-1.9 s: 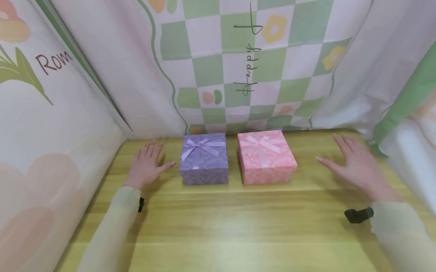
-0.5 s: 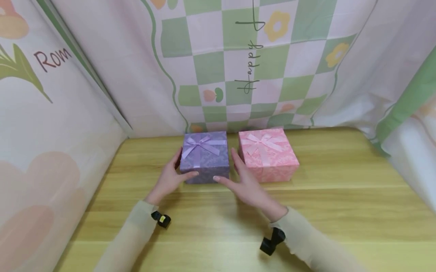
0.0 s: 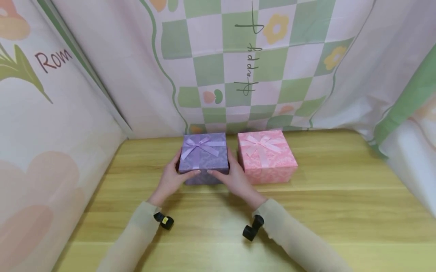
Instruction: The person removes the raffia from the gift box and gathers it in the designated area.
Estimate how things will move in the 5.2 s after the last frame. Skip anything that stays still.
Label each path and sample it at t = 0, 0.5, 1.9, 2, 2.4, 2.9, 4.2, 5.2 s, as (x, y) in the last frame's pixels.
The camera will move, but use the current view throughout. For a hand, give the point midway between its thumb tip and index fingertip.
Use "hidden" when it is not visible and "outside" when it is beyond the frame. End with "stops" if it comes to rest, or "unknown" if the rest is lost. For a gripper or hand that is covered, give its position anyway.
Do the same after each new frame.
purple gift box lid with bow: (204, 152) (203, 150) (184, 133) (180, 132) (167, 130) (162, 132) (157, 164) (153, 164)
left hand: (199, 158) (199, 156) (172, 137) (168, 137) (158, 133) (142, 136) (142, 173) (140, 155)
right hand: (227, 156) (227, 155) (218, 136) (215, 136) (204, 136) (193, 138) (176, 181) (208, 153)

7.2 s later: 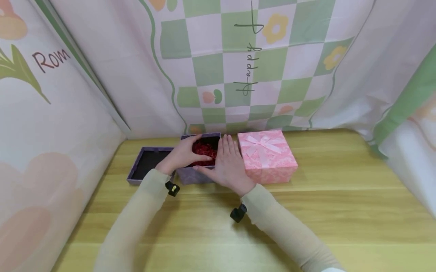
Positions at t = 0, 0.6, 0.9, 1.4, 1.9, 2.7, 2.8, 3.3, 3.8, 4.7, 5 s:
bunch of red raffia: (205, 152) (206, 155) (207, 155) (207, 155) (204, 150) (201, 142) (202, 143) (198, 161) (195, 192) (194, 208) (194, 210)
left hand: (215, 145) (218, 156) (215, 158) (216, 158) (211, 145) (206, 129) (205, 131) (201, 151) (202, 183) (203, 199) (206, 200)

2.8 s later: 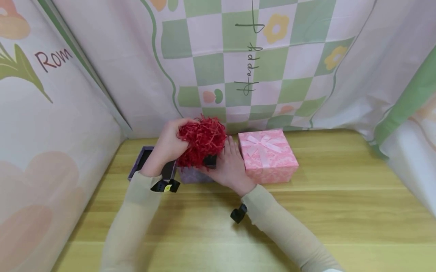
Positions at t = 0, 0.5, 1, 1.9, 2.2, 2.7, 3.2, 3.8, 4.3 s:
bunch of red raffia: (202, 141) (199, 158) (195, 190) (194, 206) (195, 208) (186, 206) stops
left hand: (206, 130) (202, 150) (203, 182) (203, 198) (206, 199) (198, 184) (209, 154) (255, 149) (262, 155)

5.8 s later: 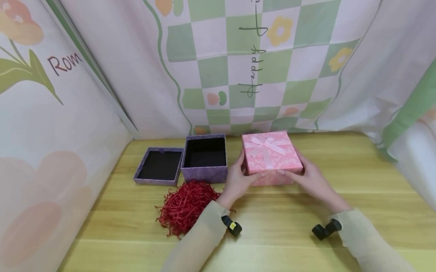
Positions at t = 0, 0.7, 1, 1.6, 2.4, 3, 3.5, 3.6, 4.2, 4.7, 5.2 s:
pink gift box lid with bow: (272, 152) (272, 151) (273, 149) (274, 148) (298, 137) (314, 129) (328, 141) (327, 143) (342, 147) (343, 170) (334, 173)
left hand: (263, 160) (262, 158) (262, 155) (263, 153) (283, 145) (298, 138) (303, 136) (305, 139) (321, 157) (331, 177) (329, 181)
right hand: (295, 158) (296, 156) (296, 154) (298, 153) (331, 141) (348, 136) (372, 141) (370, 143) (377, 160) (377, 179) (364, 181)

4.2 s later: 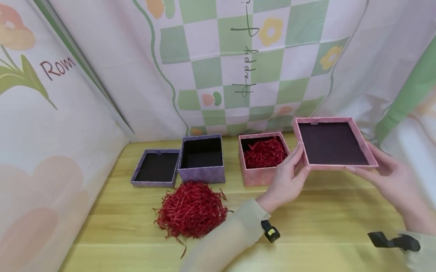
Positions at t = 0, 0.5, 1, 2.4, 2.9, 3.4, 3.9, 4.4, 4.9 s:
pink gift box lid with bow: (333, 143) (336, 166) (327, 169) (332, 166) stops
bunch of red raffia: (265, 153) (265, 153) (265, 153) (265, 153) (260, 153) (255, 156) (255, 156) (256, 153) (270, 144)
left hand: (315, 154) (326, 173) (324, 178) unknown
right hand: (369, 155) (370, 174) (357, 176) (287, 143) (265, 152) (263, 158) (263, 160) (265, 154) (277, 132)

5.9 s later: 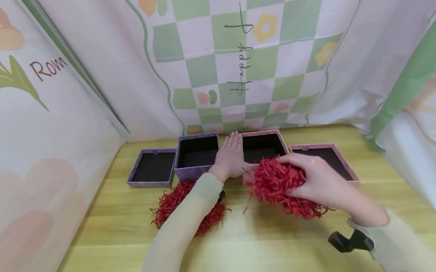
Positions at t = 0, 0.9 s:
bunch of red raffia: (281, 187) (274, 210)
right hand: (288, 177) (276, 199)

